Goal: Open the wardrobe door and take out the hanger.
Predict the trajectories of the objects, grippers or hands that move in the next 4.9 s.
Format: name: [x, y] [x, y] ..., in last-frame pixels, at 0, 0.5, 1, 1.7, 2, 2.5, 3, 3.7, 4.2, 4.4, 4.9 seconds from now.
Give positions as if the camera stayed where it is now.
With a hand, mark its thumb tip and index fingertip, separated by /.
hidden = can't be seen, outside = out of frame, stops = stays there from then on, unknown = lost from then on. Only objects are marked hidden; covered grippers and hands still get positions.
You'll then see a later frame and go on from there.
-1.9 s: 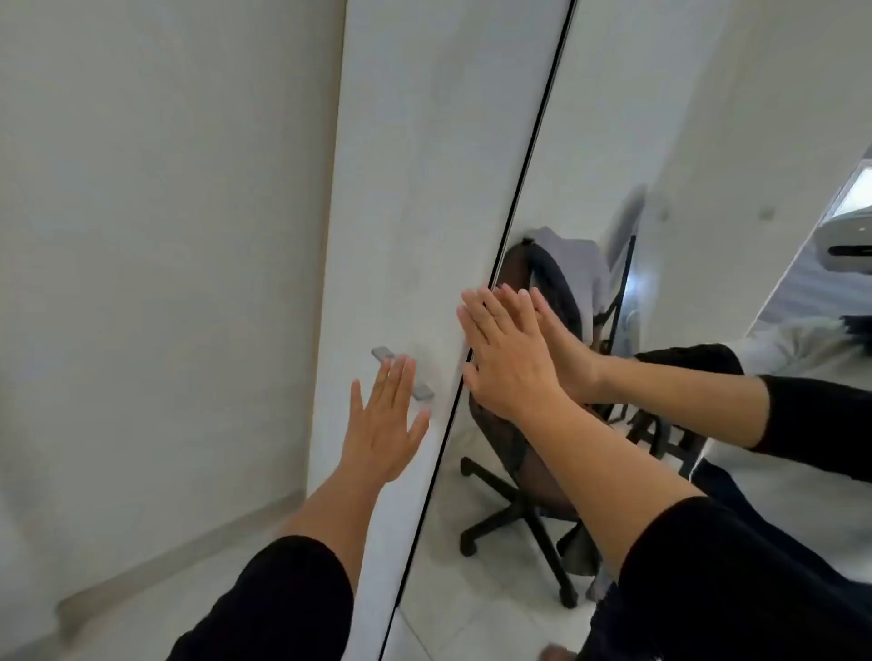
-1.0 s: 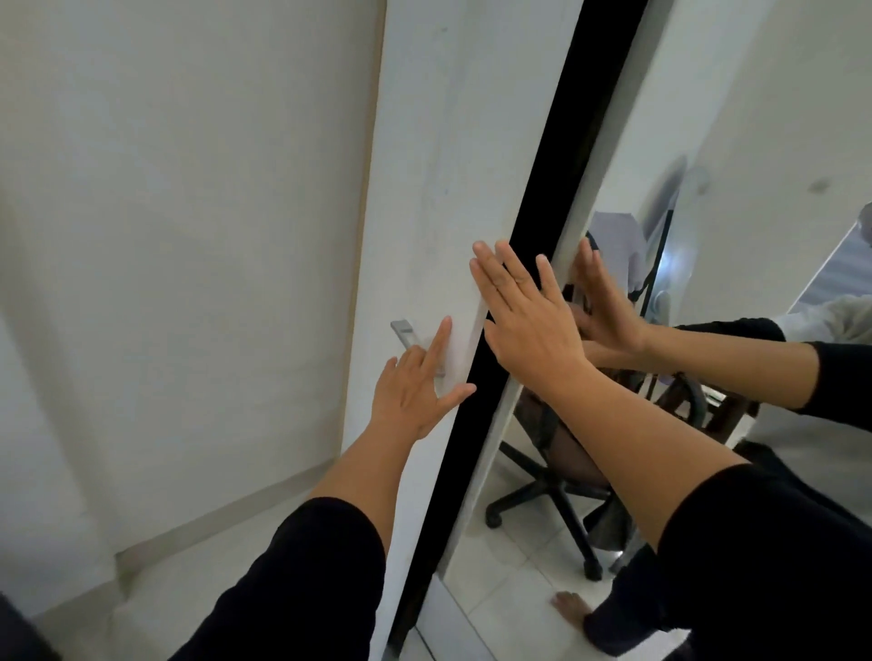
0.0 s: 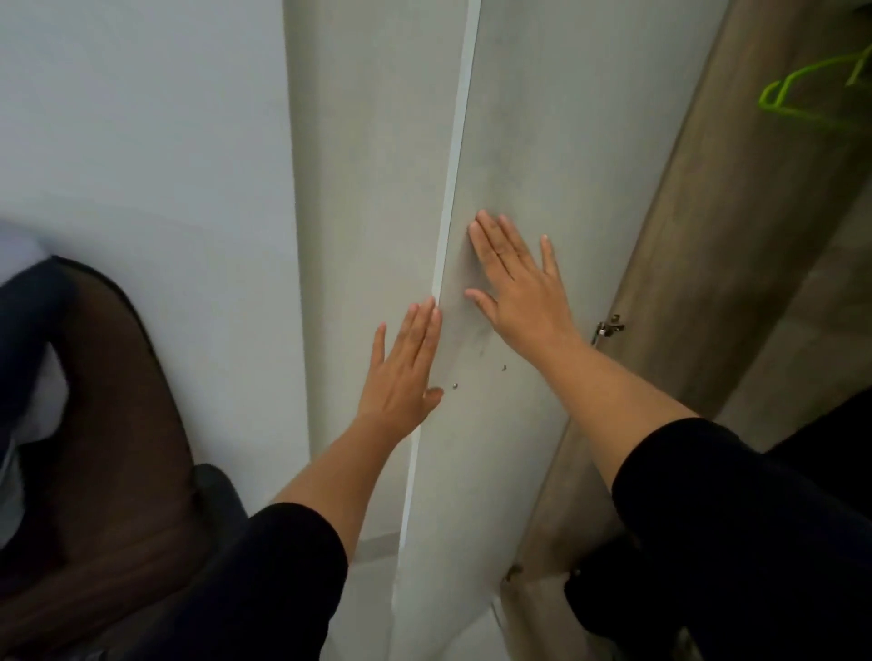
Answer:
white wardrobe door: [538, 259] [528, 201] [532, 188] [573, 78] [640, 43] stops
green plastic hanger: [834, 93] [834, 93] [834, 93] [834, 93] [834, 93] [864, 67] outside [859, 14] outside [780, 8] outside
left hand: [439, 396]/[430, 309] [408, 316]/[390, 251] [423, 284]/[409, 231] [692, 109]/[697, 45] [818, 80]/[842, 8] [788, 108]/[821, 76] [804, 106]/[833, 62] [783, 68]/[804, 24] [696, 32]/outside [640, 52]/[680, 3] outside
right hand: [471, 289]/[479, 226] [456, 254]/[455, 206] [474, 246]/[473, 207] [789, 55]/outside outside outside outside outside [821, 43]/outside [771, 53]/outside [657, 5]/outside

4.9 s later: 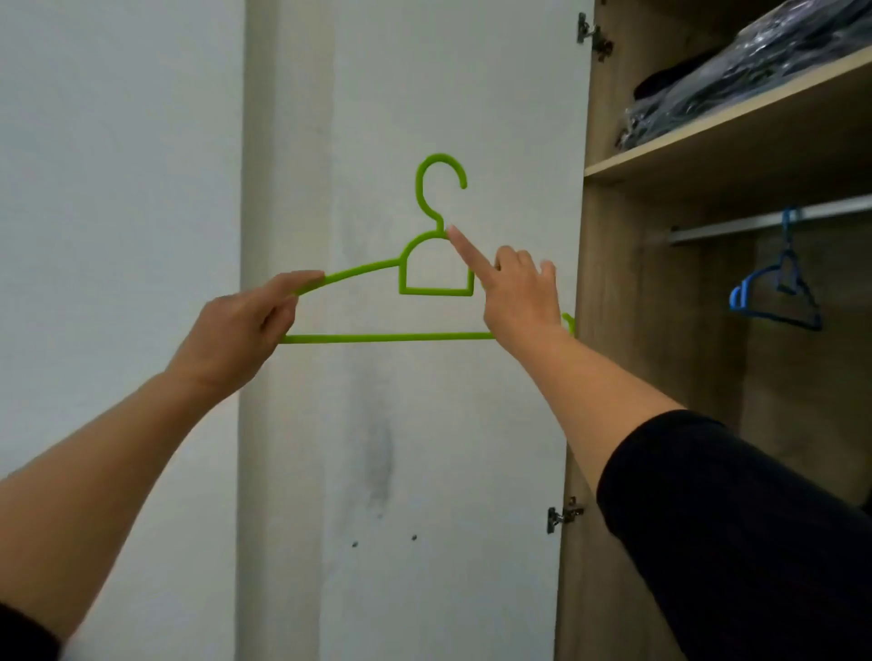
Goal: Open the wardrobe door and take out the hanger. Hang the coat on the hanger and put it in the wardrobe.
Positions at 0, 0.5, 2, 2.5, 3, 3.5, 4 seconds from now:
green plastic hanger: [437, 277] outside [17, 447] outside outside outside hidden
left hand: [288, 303]/[322, 276] outside outside outside unknown
right hand: [505, 285]/[455, 218] [72, 377]/[26, 302] [45, 445]/[57, 447] outside outside unknown

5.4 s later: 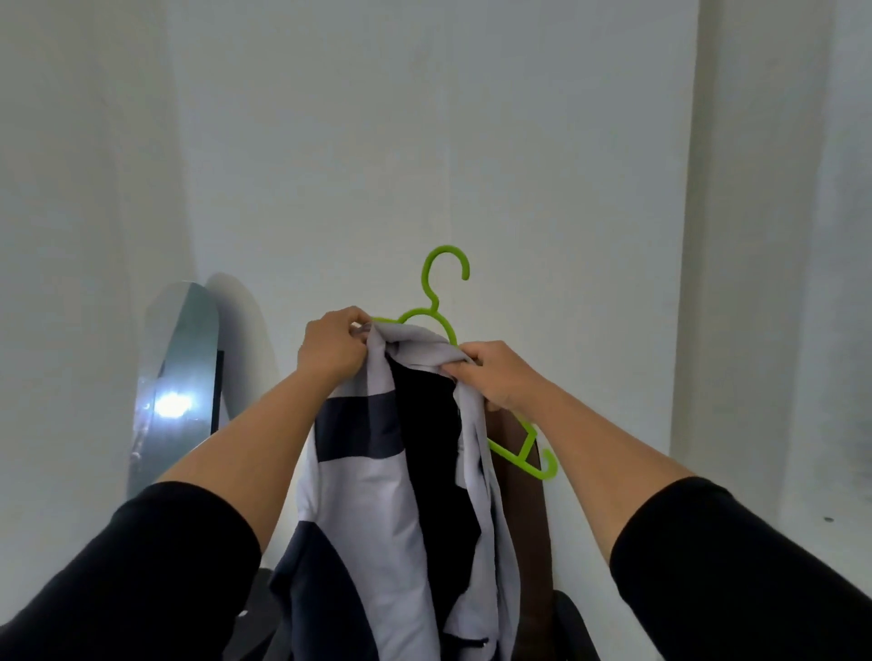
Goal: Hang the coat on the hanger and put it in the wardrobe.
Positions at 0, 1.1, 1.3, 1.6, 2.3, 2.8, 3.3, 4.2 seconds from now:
green plastic hanger: [431, 322] [459, 331] [461, 350] [479, 372] [439, 354] [433, 346] [418, 355] [386, 369]
gray and navy jacket: [402, 497] [368, 529] [342, 534] [327, 527] [354, 498] [347, 494] [353, 507] [374, 503]
left hand: [359, 331]/[375, 328] [370, 399]/[381, 384] [340, 374]/[338, 375] [323, 354]/[323, 357] [425, 294]/[426, 306] [423, 301]/[429, 307] [411, 310]/[408, 318] [360, 330]/[376, 327]
right hand: [443, 361]/[450, 377] [488, 326]/[475, 347] [492, 347]/[479, 370] [512, 366]/[503, 388] [464, 345]/[450, 368] [472, 372]/[446, 403] [449, 401]/[450, 399] [465, 363]/[471, 378]

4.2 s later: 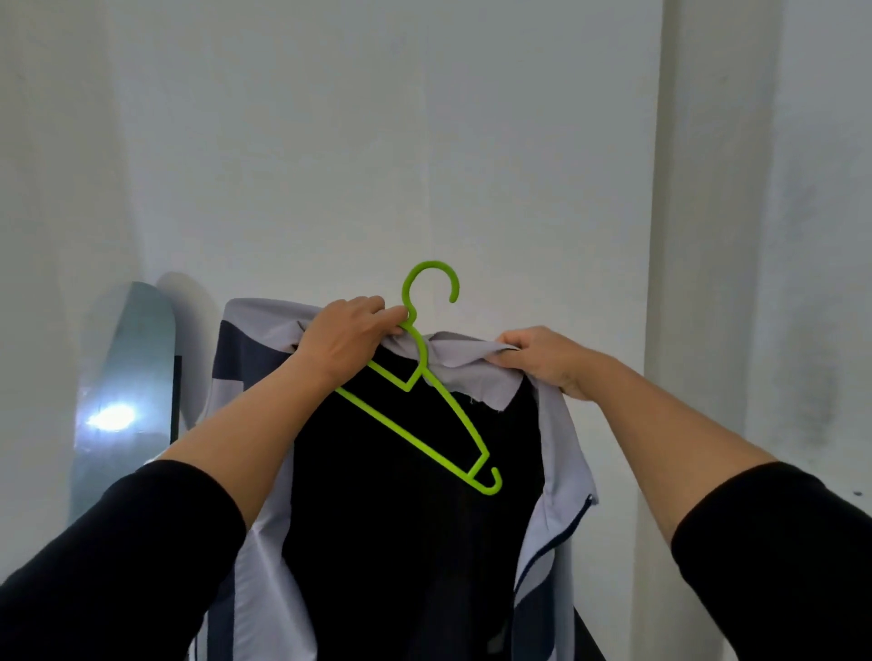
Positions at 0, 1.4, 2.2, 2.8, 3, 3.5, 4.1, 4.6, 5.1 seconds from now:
green plastic hanger: [402, 365] [454, 317] [444, 314] [458, 329] [472, 322] [440, 314] [473, 318] [504, 309] [759, 319]
gray and navy jacket: [402, 497] [495, 472] [491, 473] [472, 478] [479, 484] [476, 484] [495, 475] [520, 461] [705, 517]
left hand: [375, 327]/[390, 323] [374, 336]/[370, 354] [435, 323]/[423, 333] [444, 331]/[436, 340] [474, 350]/[473, 350] [436, 331]/[436, 344] [442, 347]/[440, 324] [433, 316]/[455, 268] [632, 327]/[696, 279]
right hand: [483, 356]/[488, 370] [525, 305]/[488, 275] [512, 330]/[496, 322] [534, 317]/[535, 338] [491, 304]/[494, 318] [490, 362]/[502, 376] [542, 304]/[550, 329] [597, 304]/[560, 254] outside/[866, 270]

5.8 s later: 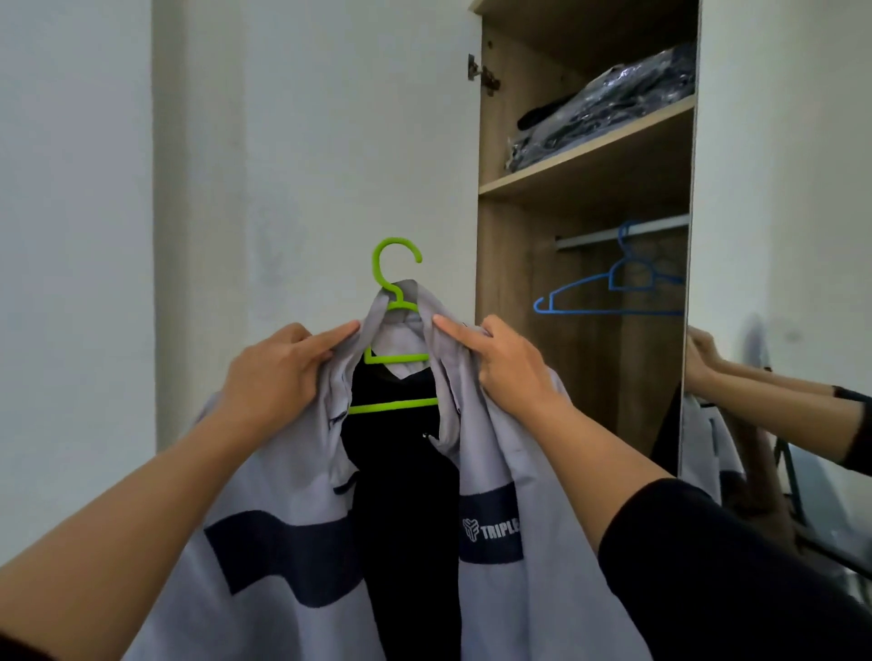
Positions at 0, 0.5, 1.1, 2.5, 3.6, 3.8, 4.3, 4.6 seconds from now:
green plastic hanger: [398, 343] [417, 317] [444, 315] [530, 270] [544, 273] stops
blue plastic hanger: [629, 281] [629, 281] [629, 281] [630, 269] [618, 283] [609, 299] [566, 324] [532, 312]
gray and navy jacket: [395, 491] [412, 427] [447, 402] [537, 355] [539, 394] stops
left hand: [326, 357]/[355, 323] [389, 320]/[404, 296] [427, 321]/[443, 304] [527, 260]/[537, 257] [573, 244]/[575, 261] [568, 245]/[578, 255] [545, 254]/[552, 265] [514, 274]/[520, 284]
right hand: [483, 350]/[441, 315] [503, 331]/[471, 297] [525, 310]/[530, 278] [608, 292]/[617, 293] [584, 337]/[585, 335] [572, 331]/[575, 337] [587, 324]/[591, 314] [568, 322]/[567, 320]

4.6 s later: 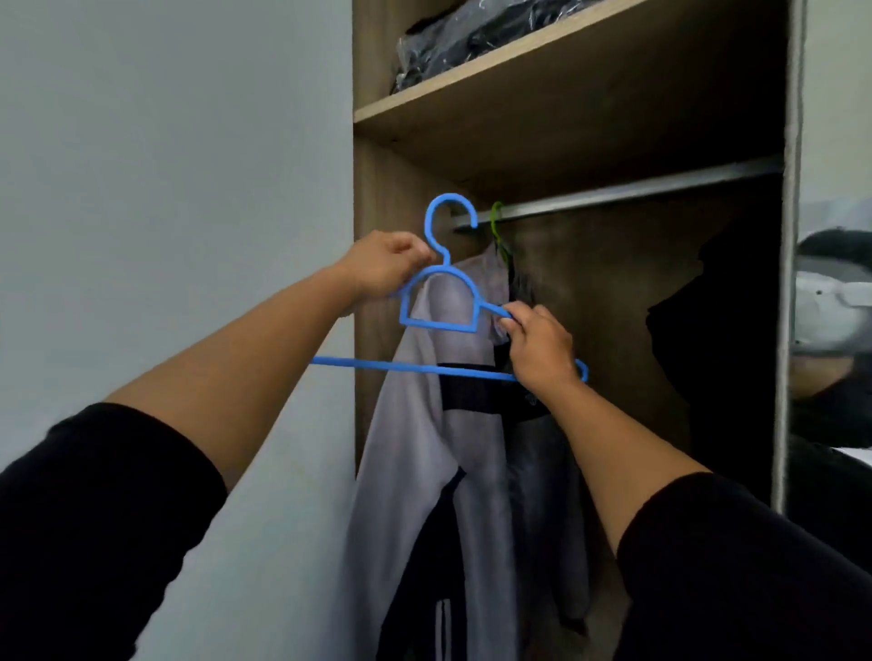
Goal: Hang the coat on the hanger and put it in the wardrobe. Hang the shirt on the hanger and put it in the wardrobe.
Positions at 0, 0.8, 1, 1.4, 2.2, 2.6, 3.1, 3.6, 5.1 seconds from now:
blue plastic hanger: [440, 308] outside hidden hidden hidden hidden hidden hidden hidden
right hand: [504, 321]/[499, 319] [131, 415]/[131, 441] unknown

